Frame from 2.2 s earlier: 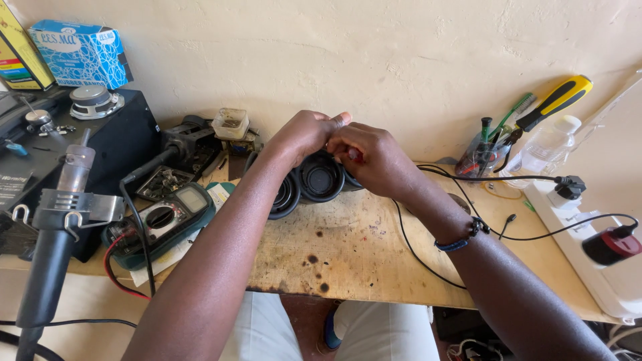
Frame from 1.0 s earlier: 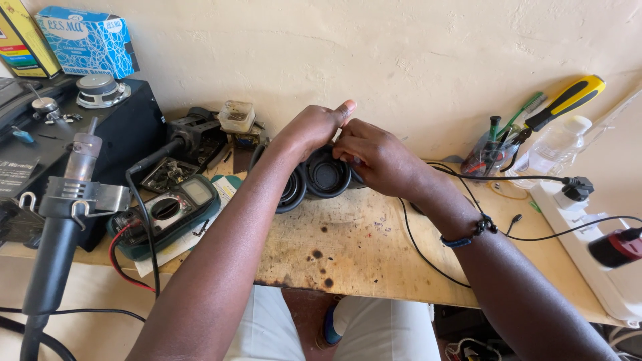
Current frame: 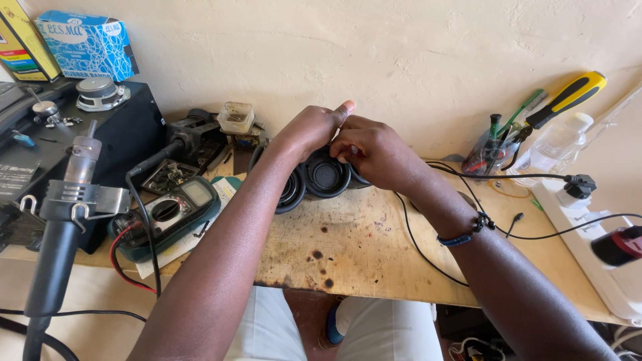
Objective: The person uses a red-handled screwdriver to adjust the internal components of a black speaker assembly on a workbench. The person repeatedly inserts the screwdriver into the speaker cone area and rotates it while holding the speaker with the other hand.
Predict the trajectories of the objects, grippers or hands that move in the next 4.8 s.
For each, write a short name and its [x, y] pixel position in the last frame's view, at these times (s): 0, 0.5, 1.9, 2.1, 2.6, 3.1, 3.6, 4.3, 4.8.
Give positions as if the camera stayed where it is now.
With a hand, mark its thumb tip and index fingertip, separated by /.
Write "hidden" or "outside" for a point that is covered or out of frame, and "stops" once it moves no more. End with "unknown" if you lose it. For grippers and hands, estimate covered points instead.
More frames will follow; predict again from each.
red-handled screwdriver: hidden hidden [410, 109] [409, 110] [411, 109] [410, 111] [388, 113] [380, 124] [376, 115]
black speaker assembly: [325, 173] [325, 174] [327, 172] [326, 173] [327, 173] [327, 172] [326, 172] [317, 159] [315, 159]
left hand: [358, 104]/[348, 133] [350, 105]/[347, 132] [359, 104]/[353, 134] [359, 105]/[354, 133] [359, 104]/[353, 134] [360, 104]/[353, 133] [360, 116]/[345, 125] [345, 95]/[311, 119] [343, 97]/[320, 127]
right hand: [337, 156]/[334, 154] [340, 151]/[337, 146] [402, 98]/[443, 84] [401, 100]/[442, 85] [404, 97]/[445, 84] [402, 98]/[444, 85] [372, 108]/[382, 95] [386, 112]/[373, 99] [377, 87]/[375, 109]

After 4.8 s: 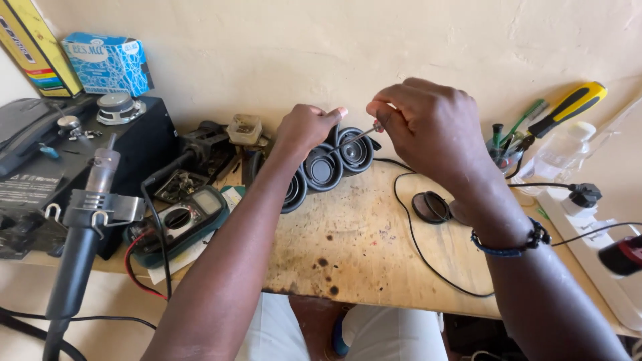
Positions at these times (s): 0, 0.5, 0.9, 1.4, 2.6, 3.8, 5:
left hand: [348, 108]/[326, 137] [344, 106]/[314, 129] [346, 107]/[313, 128] [346, 110]/[313, 128] [347, 108]/[326, 136] [347, 109]/[327, 137] [338, 106]/[335, 125]
right hand: [380, 99]/[377, 120] [357, 121]/[361, 87] [361, 133]/[355, 90] [377, 117]/[364, 101] [374, 105]/[369, 116] [368, 116]/[363, 102] [386, 123]/[360, 119]

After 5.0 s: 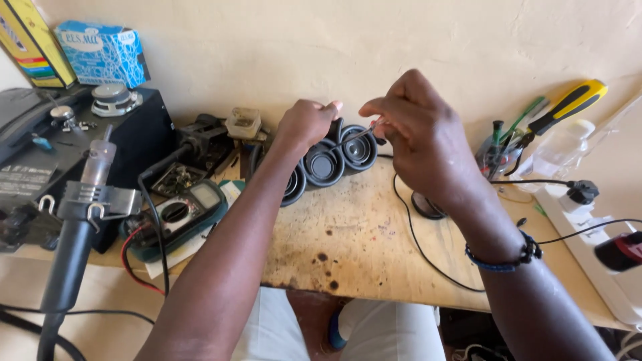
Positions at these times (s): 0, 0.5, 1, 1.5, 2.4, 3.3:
right hand: [390, 118]/[364, 113] [389, 118]/[374, 120] [373, 127]/[370, 122] [375, 118]/[367, 110] [386, 122]/[373, 124] [379, 139]/[364, 120]

